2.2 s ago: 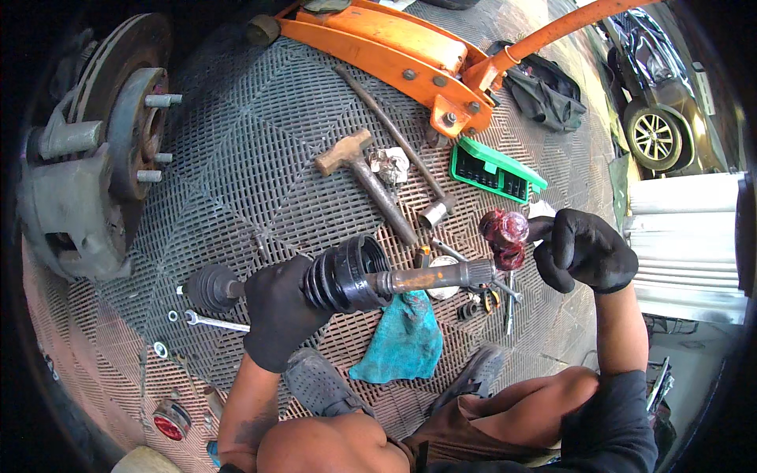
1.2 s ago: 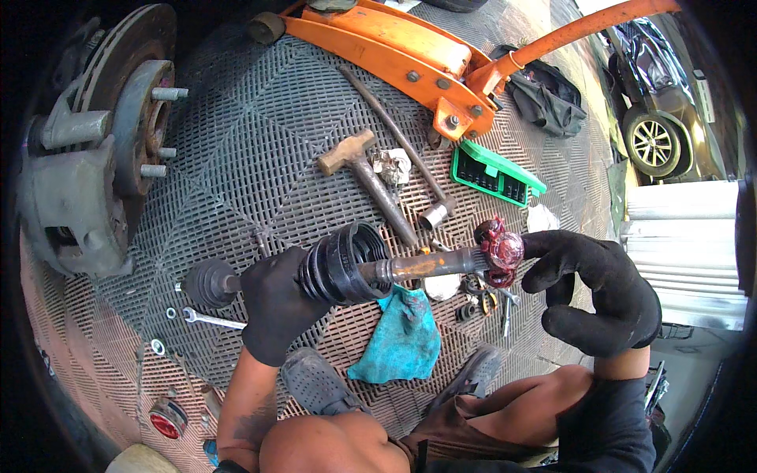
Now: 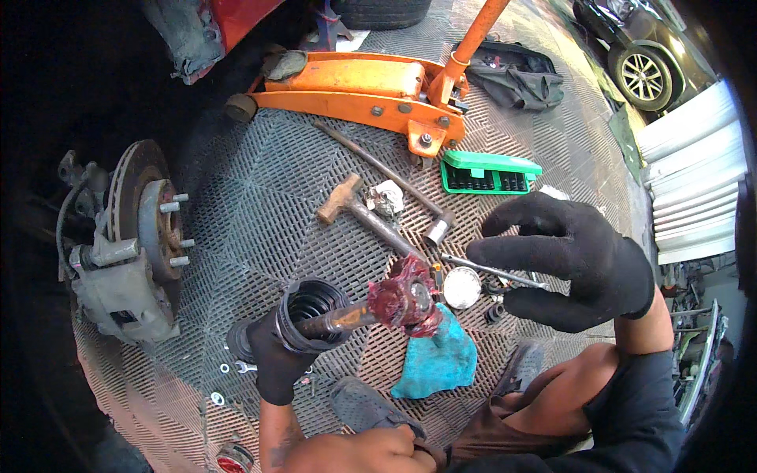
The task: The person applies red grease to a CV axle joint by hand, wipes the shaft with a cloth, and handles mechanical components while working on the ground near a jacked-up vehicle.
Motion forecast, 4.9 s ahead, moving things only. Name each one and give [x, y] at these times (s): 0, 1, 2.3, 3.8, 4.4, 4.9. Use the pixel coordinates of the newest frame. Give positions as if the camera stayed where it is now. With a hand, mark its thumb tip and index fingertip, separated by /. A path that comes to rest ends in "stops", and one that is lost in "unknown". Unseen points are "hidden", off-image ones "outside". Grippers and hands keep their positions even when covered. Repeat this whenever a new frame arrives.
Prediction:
CV axle shaft with black rubber boots: [298, 324] [230, 321] [290, 334] [288, 336] [286, 346] [294, 342]
red-greased tripod joint: [406, 298] [283, 269] [386, 304] [380, 314] [378, 329] [388, 322]
left hand: [344, 335]/[314, 298] [282, 308]/[227, 280] [331, 333]/[304, 309] [315, 329]/[296, 308] [310, 339]/[299, 319] [320, 335]/[302, 315]
right hand: [511, 294]/[485, 247] [521, 272]/[501, 221] [504, 382]/[464, 259] [499, 363]/[463, 256] [457, 342]/[429, 278] [443, 348]/[424, 286]

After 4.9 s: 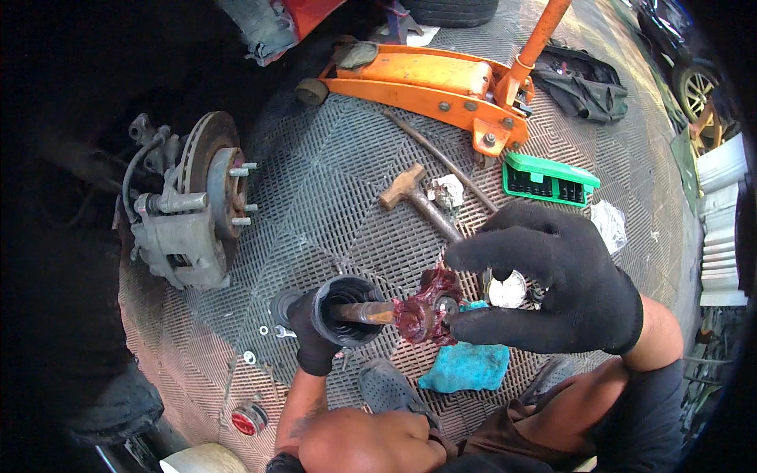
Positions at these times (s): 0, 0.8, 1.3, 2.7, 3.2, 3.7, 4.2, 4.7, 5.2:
CV axle shaft with black rubber boots: [336, 312] [357, 301] [300, 275] [420, 337] [431, 356] [452, 343] [459, 347] [460, 349] [441, 350]
red-greased tripod joint: [429, 309] [458, 287] [376, 218] [499, 343] [499, 371] [537, 344] [546, 347] [546, 350] [527, 360]
teal cloth: [470, 361] [470, 361] [470, 361] [526, 361] [524, 353] stops
left hand: [362, 310]/[349, 289] [386, 306]/[368, 287] [341, 278]/[313, 255] [439, 352]/[438, 329] [439, 362]/[433, 353] [450, 351]/[441, 344] [452, 353]/[443, 350] [452, 355]/[444, 351] [442, 356]/[435, 346]
right hand: [470, 330]/[461, 265] [480, 311]/[477, 281] [527, 275]/[515, 212] [557, 365]/[552, 353] [548, 377]/[548, 338] [558, 379]/[563, 311] [567, 353]/[561, 301] [560, 353]/[558, 300] [556, 337]/[557, 308]

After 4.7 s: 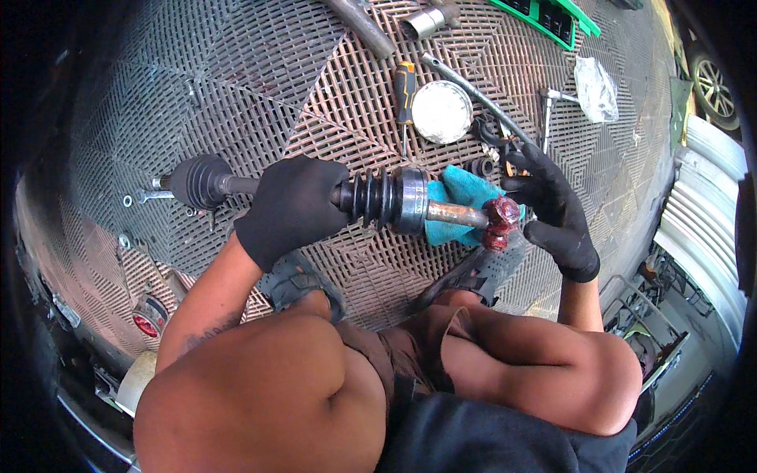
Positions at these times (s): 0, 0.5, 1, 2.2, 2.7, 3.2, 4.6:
CV axle shaft with black rubber boots: [360, 196] [330, 196] [274, 191] [255, 187] [259, 179] [261, 179] [274, 183]
red-greased tripod joint: [500, 221] [466, 228] [351, 217] [324, 216] [388, 198] [387, 194] [359, 209]
left hand: [347, 206]/[334, 198] [332, 207]/[321, 189] [279, 241]/[271, 212] [277, 300]/[265, 278] [281, 286]/[270, 265] [278, 287]/[266, 269] [287, 239]/[275, 227]
right hand: [525, 235]/[527, 148] [516, 204]/[519, 160] [516, 219]/[515, 177] [528, 247]/[540, 210] [528, 269]/[548, 238] [527, 270]/[539, 245] [537, 246]/[549, 232]

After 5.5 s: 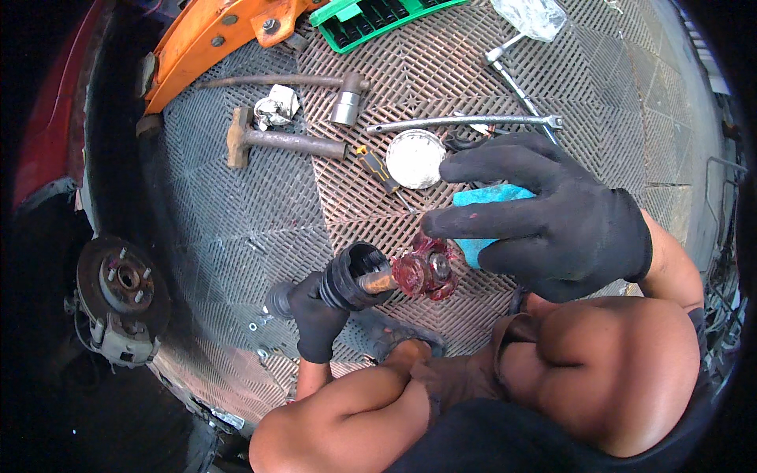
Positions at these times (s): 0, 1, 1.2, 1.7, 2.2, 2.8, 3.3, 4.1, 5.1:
CV axle shaft with black rubber boots: [339, 285] [349, 277] [353, 278] [365, 277] [368, 273] [369, 275] [366, 280] [373, 275] [380, 269]
red-greased tripod joint: [426, 268] [448, 248] [461, 246] [475, 244] [480, 235] [474, 243] [464, 254] [479, 243] [465, 246]
left hand: [348, 282]/[338, 282] [360, 281]/[350, 280] [368, 279]/[352, 279] [372, 279]/[358, 280] [370, 280]/[359, 277] [374, 282]/[360, 280] [372, 284]/[360, 280] [376, 282]/[367, 276] [379, 280]/[365, 276]
right hand: [516, 265]/[492, 253] [494, 279]/[458, 161] [499, 292]/[450, 168] [556, 231]/[460, 142] [503, 227]/[480, 206] [583, 116]/[580, 99] [599, 126]/[601, 109] [550, 161]/[537, 104] [465, 275]/[443, 216]

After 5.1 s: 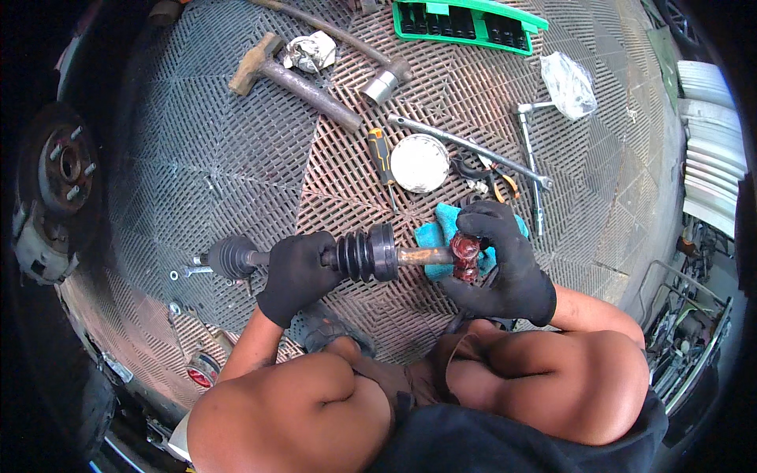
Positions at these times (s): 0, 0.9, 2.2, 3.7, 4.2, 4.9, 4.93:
red-greased tripod joint: [465, 257] [465, 251] [517, 171] [465, 101] [456, 97] [462, 92] [464, 93]
right hand: [449, 284]/[461, 222] [453, 275]/[466, 189] [516, 191]/[507, 136] [468, 114]/[469, 74] [451, 115]/[456, 83] [453, 105]/[464, 89] [457, 104]/[467, 88]

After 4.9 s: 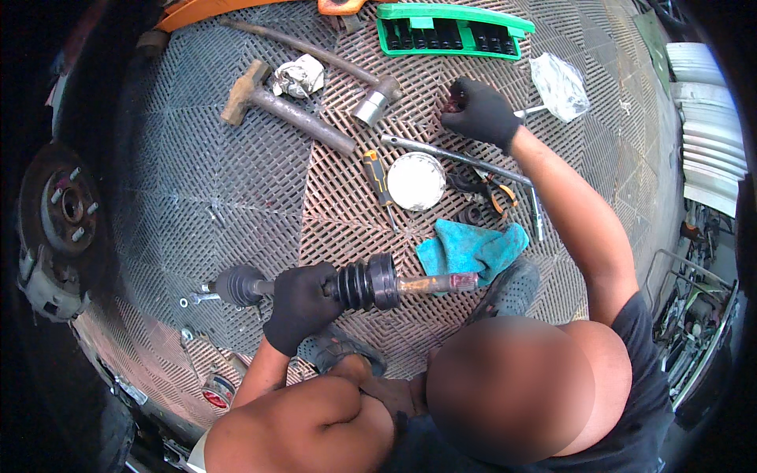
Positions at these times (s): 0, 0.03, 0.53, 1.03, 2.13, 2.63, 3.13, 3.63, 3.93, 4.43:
CV axle shaft with black rubber boots: [348, 286] [347, 284] [346, 267] [349, 265] [341, 273] stops
red-greased tripod joint: [453, 104] [455, 105] [499, 235] [478, 251] [457, 266] [456, 261] [459, 270] stops
left hand: [345, 294]/[333, 287] [344, 292]/[332, 285] [342, 276]/[332, 272] [342, 274]/[331, 272] [341, 281]/[330, 274] stops
right hand: [445, 119]/[455, 101] [448, 117]/[457, 100] [509, 262]/[488, 199] [484, 293]/[472, 217] [463, 301]/[450, 235] [458, 300]/[451, 233] [461, 302]/[452, 239] [464, 301]/[455, 232] stops

